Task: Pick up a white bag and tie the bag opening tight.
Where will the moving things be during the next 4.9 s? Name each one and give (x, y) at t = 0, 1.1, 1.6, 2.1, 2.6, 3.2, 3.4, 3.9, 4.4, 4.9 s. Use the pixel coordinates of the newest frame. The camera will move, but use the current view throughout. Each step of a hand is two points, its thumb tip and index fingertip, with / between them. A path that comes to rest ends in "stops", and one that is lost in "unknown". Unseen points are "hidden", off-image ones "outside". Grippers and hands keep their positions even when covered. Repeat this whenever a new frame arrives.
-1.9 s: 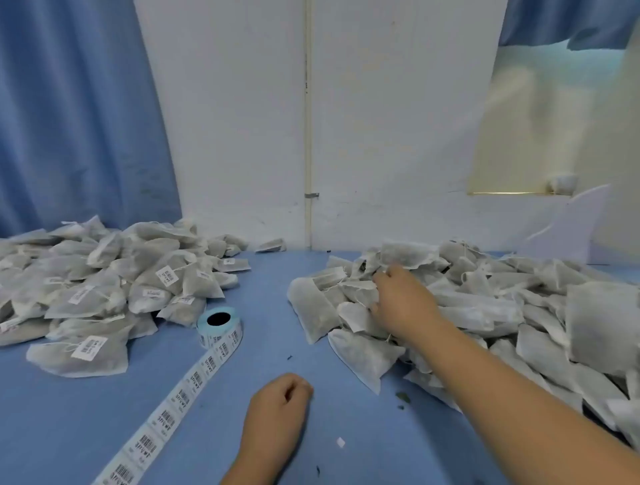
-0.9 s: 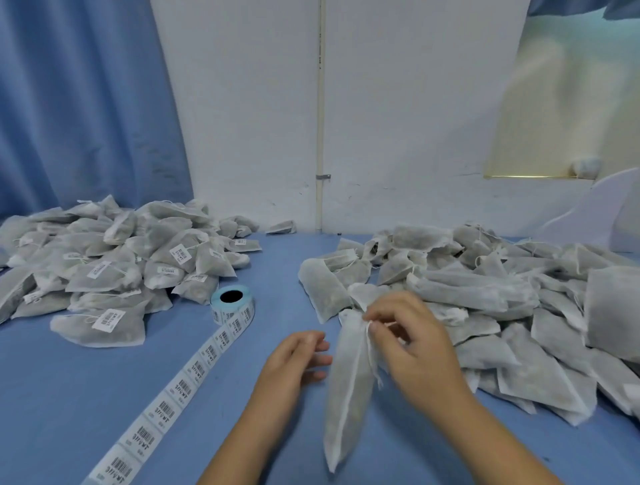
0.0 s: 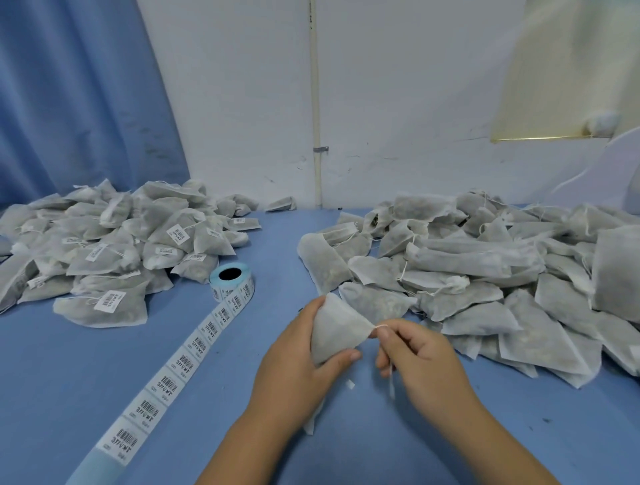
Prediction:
white drawstring bag: (332, 350) (363, 371) (331, 389) (292, 380) (351, 398) (358, 354) (360, 348) (325, 324) (341, 347) (358, 360)
left hand: (359, 352)/(331, 297) (387, 370)/(369, 364) (415, 390)/(436, 358) (385, 339)/(382, 382) (365, 334)/(367, 360) (388, 291)/(402, 303) (361, 250)/(385, 252) (340, 245)/(361, 246) (396, 273)/(405, 304) (388, 262)/(390, 279)
right hand: (380, 327)/(367, 343) (471, 280)/(494, 324) (426, 313)/(430, 342) (415, 317)/(428, 337) (407, 327)/(413, 341) (420, 312)/(417, 330) (398, 270)/(396, 286) (373, 265)/(377, 277) (408, 258)/(414, 271) (403, 244)/(398, 226)

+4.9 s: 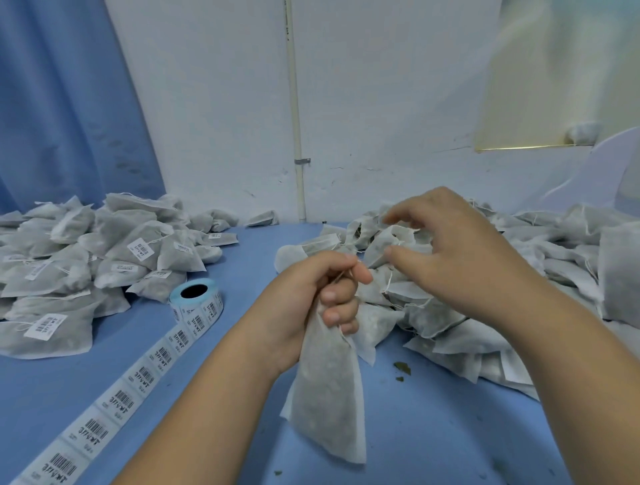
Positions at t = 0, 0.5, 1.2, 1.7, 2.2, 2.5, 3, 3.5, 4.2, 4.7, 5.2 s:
white drawstring bag: (327, 390) (309, 390) (310, 386) (295, 388) (300, 385) (303, 378) (316, 373) (318, 367) (300, 357) (300, 365) (311, 367)
left hand: (363, 263)/(365, 283) (356, 273)/(355, 299) (359, 276)/(347, 305) (364, 287)/(361, 305) (367, 286)/(374, 296) (371, 272)/(370, 294) (368, 265)/(368, 294) (353, 251)/(356, 280) (363, 271)/(351, 302) (373, 295)/(368, 311) (374, 288)/(371, 293)
right hand: (382, 244)/(375, 223) (360, 285)/(358, 291) (355, 294)/(353, 303) (360, 302)/(357, 306) (369, 302)/(365, 308) (377, 299)/(376, 306) (373, 291)/(378, 301) (346, 272)/(355, 267) (354, 283)/(356, 295) (362, 291)/(358, 300) (362, 281)/(362, 283)

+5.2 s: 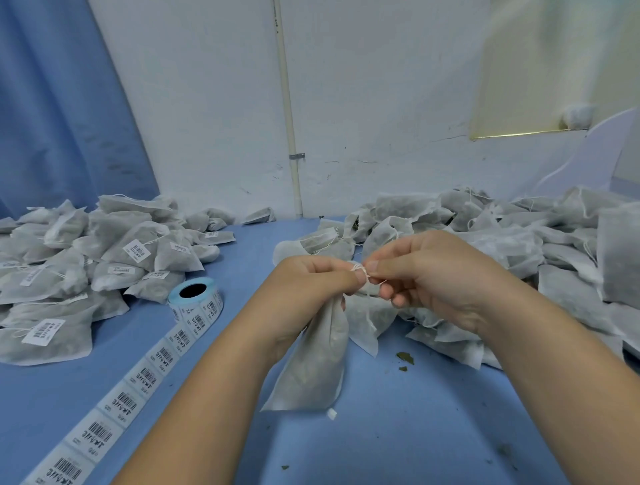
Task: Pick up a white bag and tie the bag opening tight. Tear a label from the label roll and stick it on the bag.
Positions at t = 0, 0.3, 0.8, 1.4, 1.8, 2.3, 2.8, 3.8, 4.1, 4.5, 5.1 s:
white drawstring bag: (314, 360) (316, 360) (313, 356) (305, 355) (286, 355) (335, 389) (333, 321) (287, 303) (91, 365) outside outside
left hand: (374, 278)/(371, 283) (368, 272)/(370, 280) (362, 270)/(364, 280) (342, 253)/(356, 270) (344, 272)/(351, 288) (358, 360)/(361, 353) (339, 283)/(345, 292) (287, 275)/(305, 263) (86, 345)/(100, 337) outside outside
right hand: (362, 272)/(361, 274) (361, 265)/(363, 264) (362, 270)/(361, 276) (381, 255)/(383, 264) (403, 239)/(401, 252) (405, 239)/(404, 250) (373, 262)/(374, 270) (316, 294)/(285, 285) (238, 383)/(211, 391) (54, 483)/outside outside

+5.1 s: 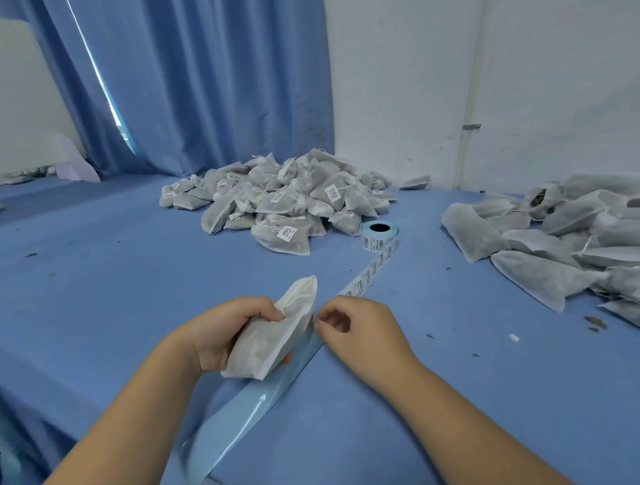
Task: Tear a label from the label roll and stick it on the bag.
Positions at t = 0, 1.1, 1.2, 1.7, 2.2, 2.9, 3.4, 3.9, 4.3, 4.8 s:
white drawstring bag: (272, 335) (287, 348) (287, 349) (276, 346) (256, 340) (509, 309) (515, 314) (515, 319) (519, 318) (524, 325)
white barcode label: hidden hidden hidden (334, 317) (370, 300) (547, 315) (514, 347) (521, 352) (521, 358) (532, 342)
left hand: (282, 326)/(295, 327) (299, 335)/(319, 334) (298, 337)/(316, 337) (285, 333)/(298, 336) (266, 321)/(269, 324) (506, 292)/(517, 286) (512, 310)/(513, 300) (526, 287)/(512, 308) (520, 286)/(517, 308) (507, 293)/(511, 307)
right hand: (315, 320)/(318, 323) (325, 318)/(338, 332) (323, 317)/(337, 332) (342, 316)/(341, 324) (391, 295)/(386, 303) (583, 300)/(587, 307) (557, 332)/(555, 337) (568, 339)/(563, 343) (566, 343)/(566, 347) (577, 324)/(570, 326)

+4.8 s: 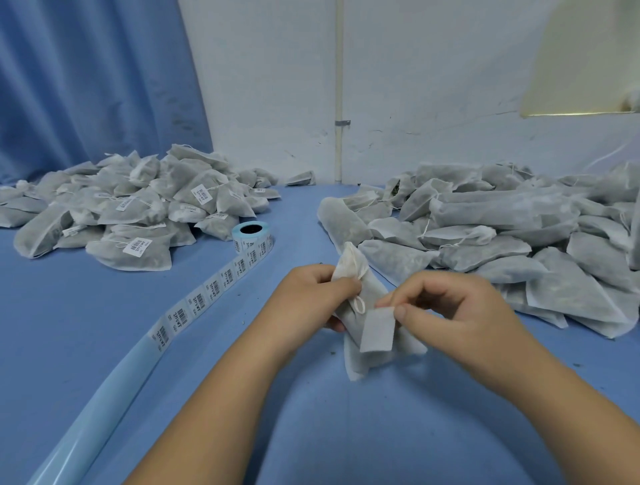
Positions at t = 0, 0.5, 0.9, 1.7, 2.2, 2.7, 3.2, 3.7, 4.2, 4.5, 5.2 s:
white drawstring bag: (368, 315) (379, 318) (376, 316) (384, 317) (378, 313) (388, 312) (399, 309) (385, 318) (370, 312) (334, 299) (160, 205)
white barcode label: (378, 330) hidden hidden (375, 298) (365, 298) (383, 305) (398, 290) (397, 294) (375, 287) (334, 278) (146, 183)
left hand: (352, 286)/(358, 299) (364, 288)/(362, 294) (365, 284)/(362, 290) (369, 292)/(380, 297) (361, 281)/(374, 286) (381, 273)/(387, 281) (388, 279)/(398, 282) (395, 273)/(380, 294) (374, 266)/(381, 288) (322, 249)/(331, 284) (151, 200)/(145, 210)
right hand: (393, 313)/(386, 316) (418, 276)/(421, 286) (398, 293)/(401, 301) (391, 310)/(388, 312) (380, 327)/(368, 312) (372, 305)/(375, 287) (404, 277)/(378, 279) (388, 294)/(373, 287) (384, 282)/(376, 301) (324, 303)/(318, 298) (201, 230)/(201, 240)

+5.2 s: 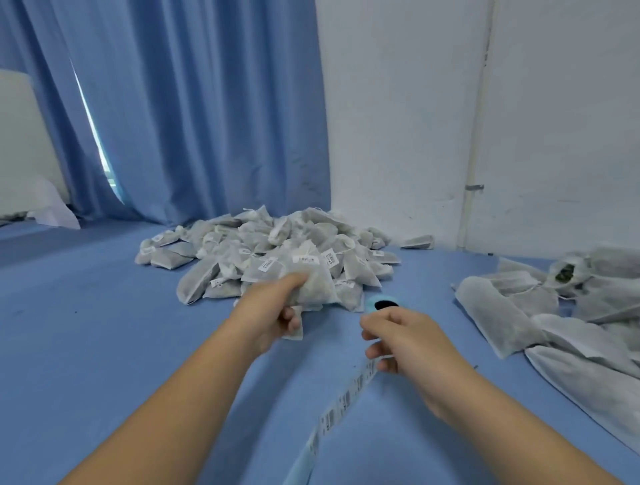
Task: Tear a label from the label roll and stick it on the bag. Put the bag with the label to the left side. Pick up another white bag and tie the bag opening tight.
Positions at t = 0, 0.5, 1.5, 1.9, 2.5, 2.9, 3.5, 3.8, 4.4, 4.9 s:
white drawstring bag: (305, 276) (298, 256) stops
white drawstring bag: (497, 315) (497, 315) (497, 315) (490, 306) (506, 335) (590, 394) (635, 414) (637, 421) outside outside
left hand: (307, 277)/(301, 286) (309, 270)/(313, 272) (461, 357)/(483, 357) (457, 355)/(479, 354) (523, 346)/(494, 329) (601, 407)/(591, 377) (621, 444)/(624, 420) (607, 442)/(620, 397) outside/(637, 445) outside/(617, 457)
right hand: (362, 320)/(359, 331) (406, 342)/(403, 353) (494, 330)/(497, 320) (493, 341)/(511, 324) (520, 386)/(536, 357) outside outside outside outside outside

